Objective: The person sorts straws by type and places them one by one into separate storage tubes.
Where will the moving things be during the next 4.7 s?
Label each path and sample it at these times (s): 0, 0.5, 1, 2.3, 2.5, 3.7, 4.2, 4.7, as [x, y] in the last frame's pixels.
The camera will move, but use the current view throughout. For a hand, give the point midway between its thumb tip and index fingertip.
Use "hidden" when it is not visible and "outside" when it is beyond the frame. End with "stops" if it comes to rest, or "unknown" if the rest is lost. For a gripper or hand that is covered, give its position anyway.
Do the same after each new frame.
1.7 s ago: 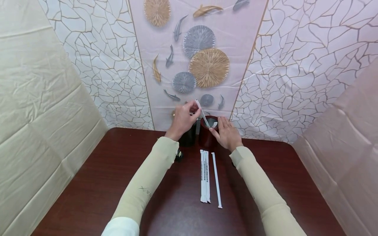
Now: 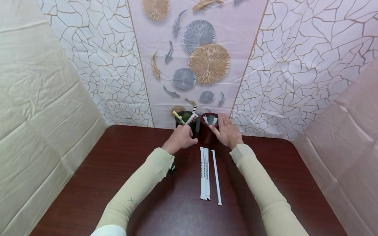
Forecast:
white paper-wrapped straw with print: [202, 173] [202, 173] [202, 173] [197, 172] [196, 171] [192, 144] [192, 115] [196, 103]
left hand: [196, 140] [201, 154] [203, 160] [201, 160] [200, 159] [195, 131] [194, 107] [196, 96]

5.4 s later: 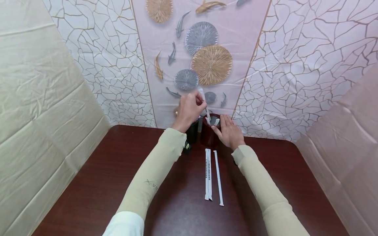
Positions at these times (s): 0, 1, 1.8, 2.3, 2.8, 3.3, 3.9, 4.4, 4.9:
white paper-wrapped straw with print: [207, 174] [207, 174] [207, 174] [207, 174] [207, 174] [205, 173] [205, 173] [205, 173] [202, 168]
left hand: [206, 102] [207, 113] [206, 144] [208, 157] [209, 163] [209, 162] [209, 163] [208, 163] [205, 157]

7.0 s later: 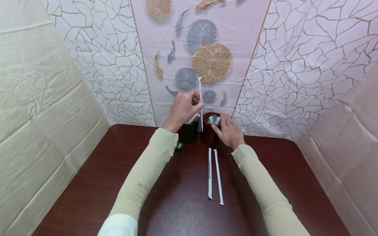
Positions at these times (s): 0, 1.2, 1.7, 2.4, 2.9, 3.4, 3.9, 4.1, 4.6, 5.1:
white paper-wrapped straw with print: [201, 106] [210, 118] hidden hidden hidden hidden hidden hidden hidden hidden
left hand: [203, 102] [211, 105] [208, 109] [206, 129] [208, 148] [211, 161] [214, 163] [213, 164] [212, 166] [206, 165]

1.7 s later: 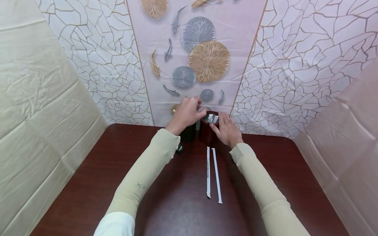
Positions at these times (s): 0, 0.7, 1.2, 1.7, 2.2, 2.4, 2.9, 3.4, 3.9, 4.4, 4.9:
white paper-wrapped straw with print: [209, 172] [209, 172] [209, 172] [209, 172] [209, 173] [209, 173] [207, 173] [201, 172] [192, 162] [190, 142] [194, 112]
left hand: [206, 108] [204, 128] [206, 147] [209, 159] [212, 162] [212, 163] [210, 164] [204, 164] [196, 153] [195, 133] [198, 105]

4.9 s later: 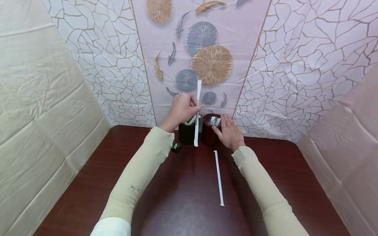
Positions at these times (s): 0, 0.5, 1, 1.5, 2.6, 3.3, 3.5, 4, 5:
white paper-wrapped straw with print: [197, 114] [203, 94] [206, 92] [210, 108] hidden hidden hidden hidden hidden
left hand: [201, 107] [206, 90] [209, 90] [211, 102] [211, 119] [215, 148] [217, 154] [220, 166] [221, 170]

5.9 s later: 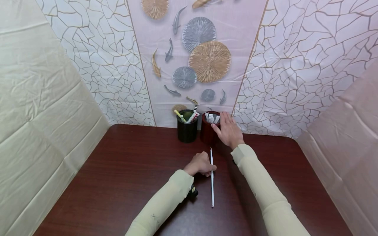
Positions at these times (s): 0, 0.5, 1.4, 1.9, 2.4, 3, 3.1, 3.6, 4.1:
thin white paper-wrapped straw: [212, 178] [204, 171] [194, 128] [197, 100] [199, 81] [205, 88] [206, 91] [217, 115] [222, 118]
left hand: [216, 170] [208, 163] [198, 123] [199, 98] [202, 81] [208, 87] [209, 90] [216, 105] [209, 108]

